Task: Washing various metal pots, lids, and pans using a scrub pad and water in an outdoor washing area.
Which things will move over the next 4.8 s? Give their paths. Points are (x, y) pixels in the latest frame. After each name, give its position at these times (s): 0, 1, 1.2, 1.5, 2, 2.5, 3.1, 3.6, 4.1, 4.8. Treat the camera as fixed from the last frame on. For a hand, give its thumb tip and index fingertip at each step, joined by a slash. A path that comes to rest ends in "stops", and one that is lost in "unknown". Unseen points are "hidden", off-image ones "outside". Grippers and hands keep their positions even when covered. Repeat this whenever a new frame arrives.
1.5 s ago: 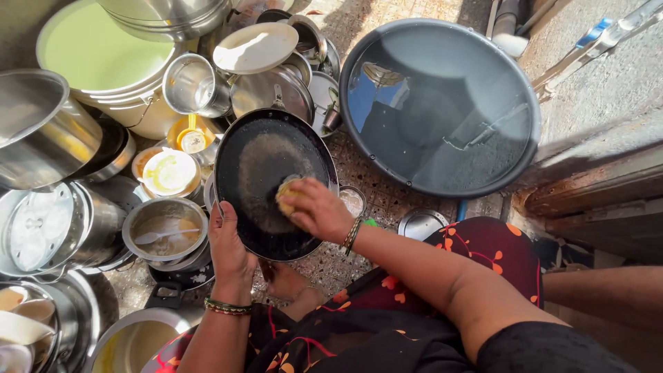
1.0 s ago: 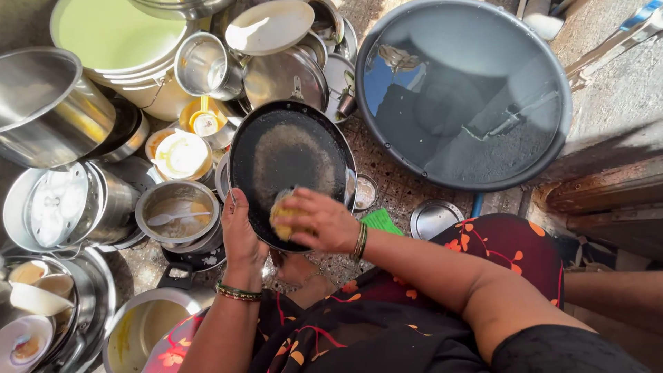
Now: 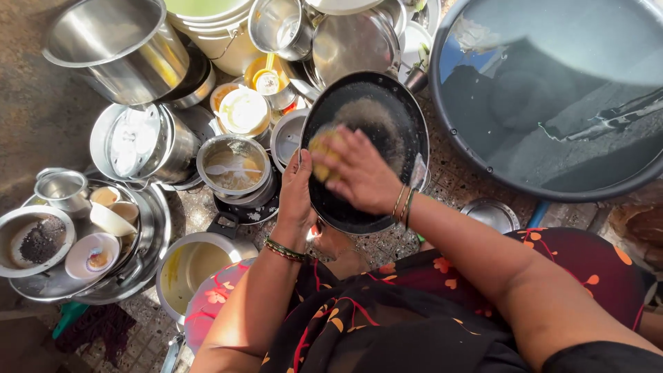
black round frying pan: (365, 152) (351, 156) (373, 167) (376, 179) (375, 185) (376, 178) (369, 183) (358, 173) (353, 167) (361, 167)
yellow scrub pad with steel wool: (325, 153) (408, 136) (428, 116) (391, 124) (342, 144) (334, 136) (347, 123) (331, 140) (341, 135) (338, 134)
left hand: (304, 155)/(316, 148) (302, 168)/(306, 156) (316, 163)/(329, 152) (338, 188)/(340, 156) (330, 195)/(330, 158) (326, 189)/(329, 154) (324, 189)/(328, 154) (317, 187)/(316, 147) (306, 162)/(310, 145) (309, 162)/(317, 145)
right hand: (330, 185)/(318, 152) (405, 147)/(413, 122) (427, 128)/(428, 103) (383, 148)/(385, 115) (339, 164)/(337, 125) (332, 152)/(329, 109) (335, 151)/(329, 112) (338, 146)/(339, 101) (334, 156)/(328, 121) (329, 166)/(331, 123)

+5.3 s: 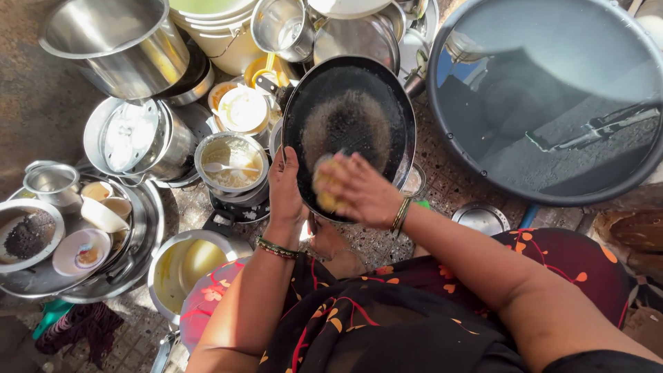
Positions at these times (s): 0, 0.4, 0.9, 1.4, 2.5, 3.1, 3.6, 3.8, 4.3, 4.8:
black round frying pan: (349, 138) (338, 137) (356, 142) (359, 145) (364, 154) (346, 141) (375, 175) (374, 180) (377, 173) (366, 178)
yellow scrub pad with steel wool: (329, 184) (369, 156) (384, 118) (381, 113) (330, 169) (351, 173) (349, 119) (367, 108) (344, 114) (393, 104)
left hand: (287, 150)/(301, 142) (284, 151)/(293, 138) (301, 153)/(313, 146) (296, 150)/(312, 142) (302, 155)/(314, 153) (292, 152)/(304, 144) (333, 187)/(337, 152) (334, 187)/(337, 151) (328, 184)/(335, 154) (326, 185)/(330, 154)
right hand: (337, 206)/(323, 172) (360, 183)/(367, 141) (366, 147)/(382, 102) (367, 143)/(382, 95) (336, 188)/(324, 143) (352, 199)/(342, 171) (345, 124)/(354, 99) (349, 119)/(358, 97) (336, 148)/(329, 112) (426, 87)/(393, 73)

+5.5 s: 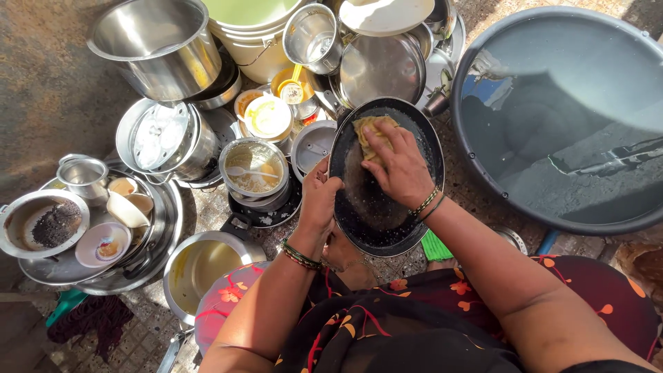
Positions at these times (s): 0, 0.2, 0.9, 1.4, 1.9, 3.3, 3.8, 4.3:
black round frying pan: (385, 176) (381, 182) (387, 179) (383, 182) (385, 179) (393, 179) (395, 183) (388, 194)
yellow scrub pad with steel wool: (372, 135) (399, 135) (343, 136) (355, 126) (408, 115) (352, 146) (368, 135) (399, 126)
left hand: (343, 184)/(347, 151) (344, 187)/(346, 153) (344, 188)/(346, 151) (342, 187)/(341, 154) (348, 184)/(345, 149) (350, 194)/(358, 167) (348, 194)/(357, 159) (346, 191)/(352, 158)
right hand: (367, 161)/(371, 125) (385, 146)/(398, 122) (348, 146)/(348, 132) (356, 128)/(357, 120) (405, 108)/(415, 96) (348, 141)/(349, 132) (355, 148)/(358, 137) (397, 110)/(394, 116)

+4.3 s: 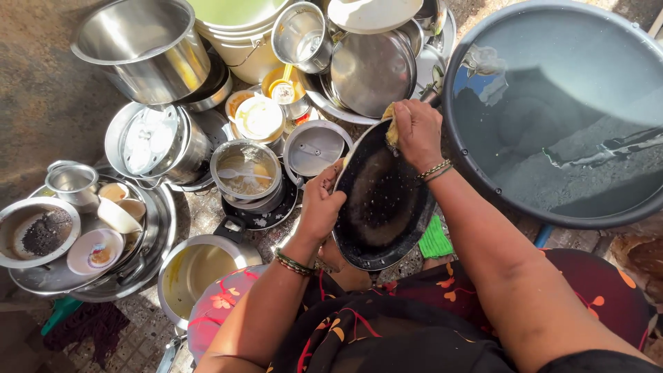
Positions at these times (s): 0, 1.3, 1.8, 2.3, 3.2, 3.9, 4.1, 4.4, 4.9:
black round frying pan: (384, 194) (300, 122) (323, 114) (305, 121) (359, 156) (367, 162) (355, 157) (362, 159) (365, 157)
yellow scrub pad with steel wool: (393, 124) (422, 185) (413, 187) (411, 155) (333, 181) (347, 122) (390, 142) (352, 107) (316, 158)
left hand: (342, 192)/(347, 158) (264, 160)/(262, 151) (281, 152)/(284, 144) (274, 149)/(270, 133) (303, 159)/(315, 146) (311, 160)/(323, 148) (304, 157)/(313, 143) (305, 160)/(317, 146) (295, 154)/(314, 142)
right hand: (390, 109)/(387, 115) (423, 176)/(430, 164) (419, 189)/(411, 186) (426, 152)/(409, 147) (340, 178)/(340, 154) (344, 145)/(337, 114) (379, 154)/(395, 126) (342, 126)/(340, 96) (316, 162)/(307, 138)

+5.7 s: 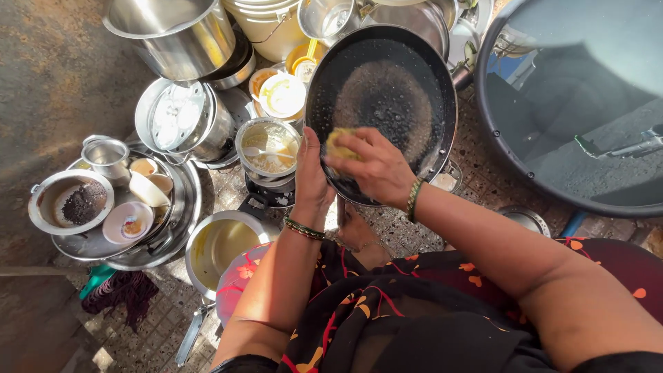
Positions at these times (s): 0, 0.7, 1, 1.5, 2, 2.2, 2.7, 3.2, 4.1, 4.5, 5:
black round frying pan: (380, 116) (374, 105) (388, 111) (385, 109) (398, 125) (384, 123) (398, 141) (399, 143) (397, 155) (401, 154) (398, 160)
yellow scrub pad with steel wool: (341, 148) (369, 171) (348, 154) (369, 169) (351, 95) (432, 74) (370, 78) (359, 101) (358, 118) (377, 96) (405, 92)
left hand: (305, 134)/(327, 123) (297, 128)/(315, 112) (299, 126)/(321, 116) (304, 128)/(322, 117) (320, 128)/(341, 121) (320, 131)/(335, 116) (345, 157)/(344, 123) (343, 159)/(348, 127) (349, 163)/(358, 129) (352, 166)/(361, 130) (359, 164)/(368, 133)
right hand: (345, 169)/(327, 158) (376, 193)/(360, 188) (355, 185)/(335, 179) (374, 198)/(353, 194) (355, 112)/(347, 82) (412, 84)/(421, 58) (366, 92)/(364, 53) (357, 103)/(350, 72) (373, 113)/(360, 96) (382, 109)/(370, 91) (403, 101)/(394, 81)

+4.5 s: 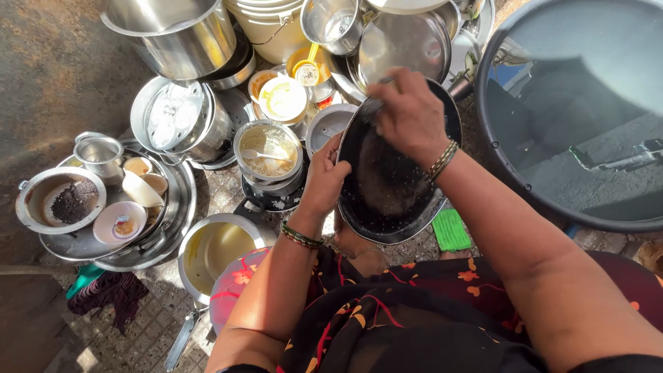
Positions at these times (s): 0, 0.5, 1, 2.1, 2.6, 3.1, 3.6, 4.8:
black round frying pan: (398, 162) (395, 167) (394, 167) (399, 167) (402, 171) (398, 163) (404, 162) (391, 116)
yellow scrub pad with steel wool: (376, 104) (403, 101) (390, 109) (423, 96) (416, 101) (438, 102) (391, 119) (471, 116)
left hand: (349, 172)/(358, 136) (356, 170)/(366, 139) (358, 171)/(367, 140) (365, 174)/(372, 145) (367, 175)/(371, 141) (374, 175)/(374, 136) (364, 170)/(368, 132) (333, 151)/(334, 136)
right hand: (380, 116)/(369, 98) (400, 110)/(393, 90) (394, 119)/(384, 104) (413, 100)/(426, 82) (410, 109)/(414, 94) (432, 95)/(442, 89) (393, 121)/(381, 113) (456, 122)/(486, 82)

